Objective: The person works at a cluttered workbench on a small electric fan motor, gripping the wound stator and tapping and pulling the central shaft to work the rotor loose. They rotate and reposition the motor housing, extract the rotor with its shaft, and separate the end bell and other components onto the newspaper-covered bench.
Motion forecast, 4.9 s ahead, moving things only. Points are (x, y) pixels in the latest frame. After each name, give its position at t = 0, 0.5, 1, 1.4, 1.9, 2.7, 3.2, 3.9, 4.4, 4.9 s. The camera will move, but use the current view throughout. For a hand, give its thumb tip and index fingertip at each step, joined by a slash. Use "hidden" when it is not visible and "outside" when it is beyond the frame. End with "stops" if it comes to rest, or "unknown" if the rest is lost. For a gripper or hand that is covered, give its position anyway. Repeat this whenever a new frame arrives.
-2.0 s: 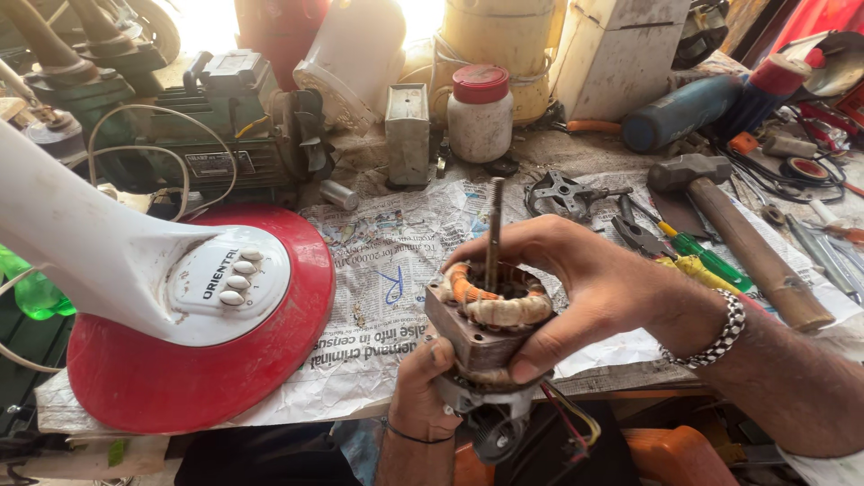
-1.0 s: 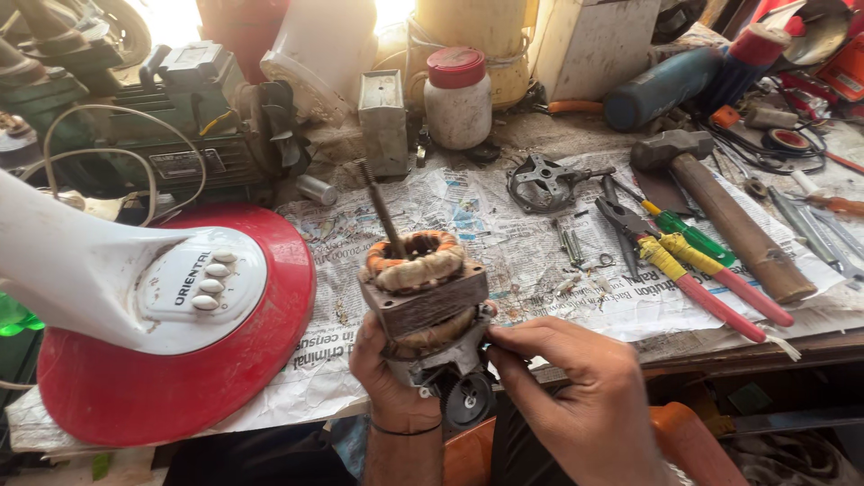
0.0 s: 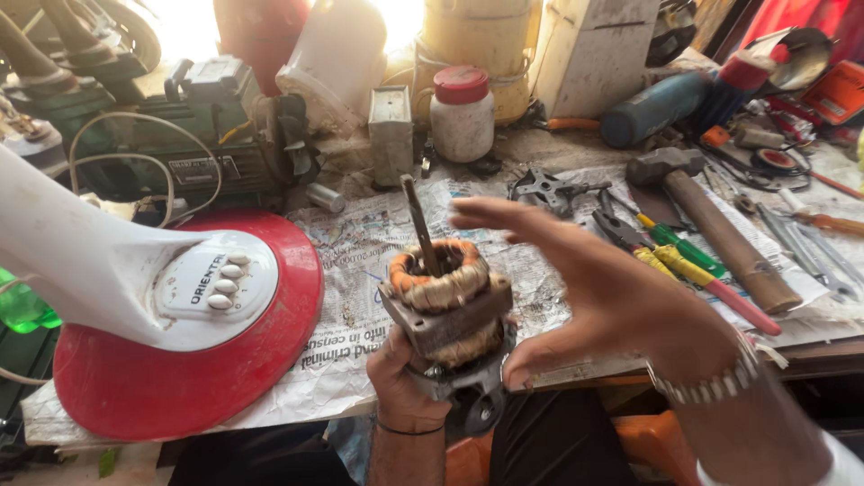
copper-wound motor stator: (445, 302) (482, 301) (505, 245) (561, 163) (570, 135) (456, 193) stops
metal rotor with shaft: (431, 261) (485, 258) (485, 343) (500, 342) (484, 340) (476, 349) (477, 328) (480, 324) (472, 313) (473, 309)
round grey motor end housing: (467, 385) (487, 392) (488, 392) (500, 390) (487, 380) (470, 377) (459, 347) (453, 340) (448, 324) (451, 319)
left hand: (395, 335)/(443, 286) (422, 340)/(472, 275) (433, 336)/(498, 298) (462, 339)/(525, 269) (436, 336)/(516, 263) (475, 448)/(450, 240) (531, 423)/(431, 235) (506, 379)/(426, 257) (494, 356)/(417, 258) (497, 345)/(429, 260)
right hand: (514, 386)/(471, 212) (513, 365)/(436, 242) (504, 317)/(469, 187) (575, 197)/(535, 128) (589, 91)/(544, 102) (449, 225)/(462, 148) (513, 366)/(478, 286) (507, 362)/(488, 271) (495, 360)/(505, 239) (500, 349)/(487, 279)

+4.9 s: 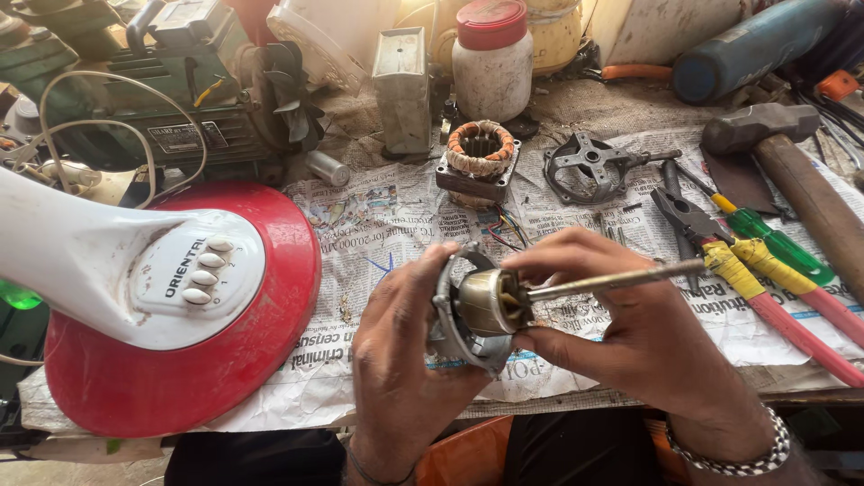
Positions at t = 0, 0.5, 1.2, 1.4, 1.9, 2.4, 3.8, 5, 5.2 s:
metal rotor with shaft: (494, 301) (509, 297) (514, 296) (516, 297) (521, 297) (522, 298) (525, 300) (624, 271) (617, 267)
round grey motor end housing: (467, 312) (478, 307) (481, 304) (482, 305) (486, 305) (487, 304) (494, 313) (457, 286) (452, 285)
left hand: (520, 341)/(442, 246) (512, 345)/(494, 272) (508, 342)/(499, 275) (503, 346)/(499, 274) (508, 337)/(505, 275) (506, 334)/(506, 276) (523, 340)/(488, 258) (501, 322)/(423, 231) (486, 324)/(409, 228)
right hand: (523, 347)/(512, 267) (532, 336)/(522, 272) (537, 330)/(529, 267) (546, 331)/(531, 273) (562, 316)/(550, 283) (557, 314)/(547, 284) (532, 353)/(513, 274) (659, 316)/(615, 227) (650, 302)/(613, 216)

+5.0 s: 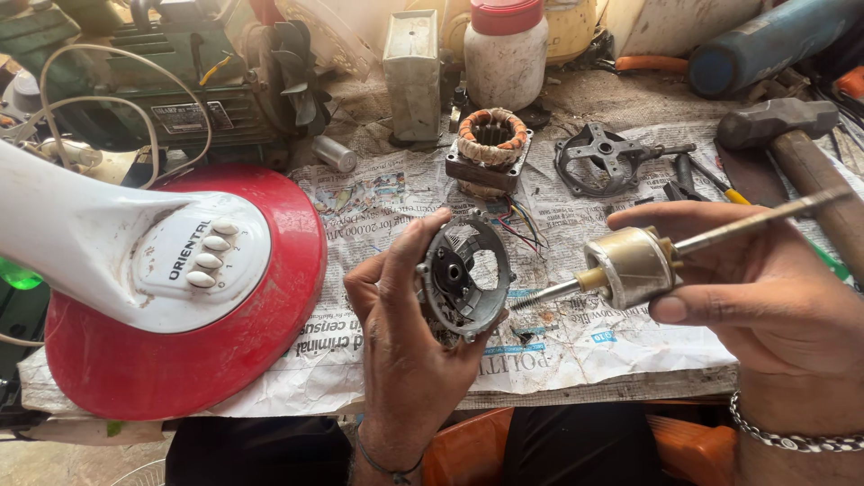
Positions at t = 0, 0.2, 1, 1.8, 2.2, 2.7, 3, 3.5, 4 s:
metal rotor with shaft: (632, 266) (624, 262) (634, 217) (633, 243) (632, 246) (608, 250) (605, 250) (623, 254) (600, 262)
round grey motor end housing: (463, 277) (458, 275) (442, 266) (441, 263) stops
left hand: (505, 315)/(430, 220) (490, 315)/(416, 217) (467, 310)/(400, 209) stops
right hand: (666, 312)/(624, 221) (657, 298)/(621, 211) (674, 207)/(615, 196) (626, 269)/(602, 211) (694, 193)/(604, 211) (649, 216)/(581, 222) (694, 195)/(580, 221) (630, 245)/(594, 221) (659, 269)/(577, 230)

